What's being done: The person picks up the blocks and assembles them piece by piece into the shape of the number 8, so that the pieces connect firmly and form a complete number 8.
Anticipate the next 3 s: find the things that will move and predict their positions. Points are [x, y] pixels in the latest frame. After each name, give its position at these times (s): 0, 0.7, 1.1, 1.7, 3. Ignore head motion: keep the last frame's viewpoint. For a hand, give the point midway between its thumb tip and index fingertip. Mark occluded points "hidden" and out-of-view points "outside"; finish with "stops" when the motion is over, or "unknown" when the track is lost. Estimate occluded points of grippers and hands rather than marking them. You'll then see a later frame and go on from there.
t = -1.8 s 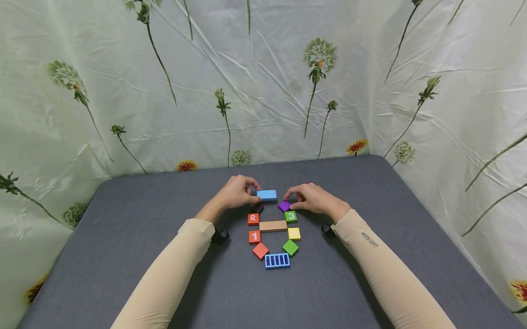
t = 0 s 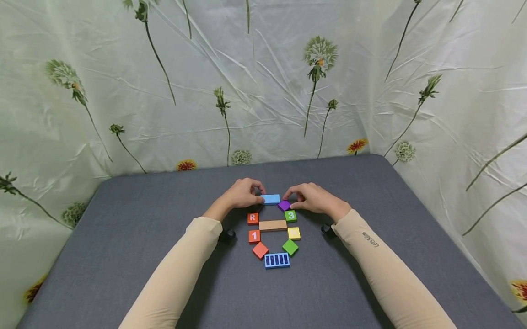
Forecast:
left hand: [262, 199] [261, 199] [261, 199] [254, 198] [245, 221]

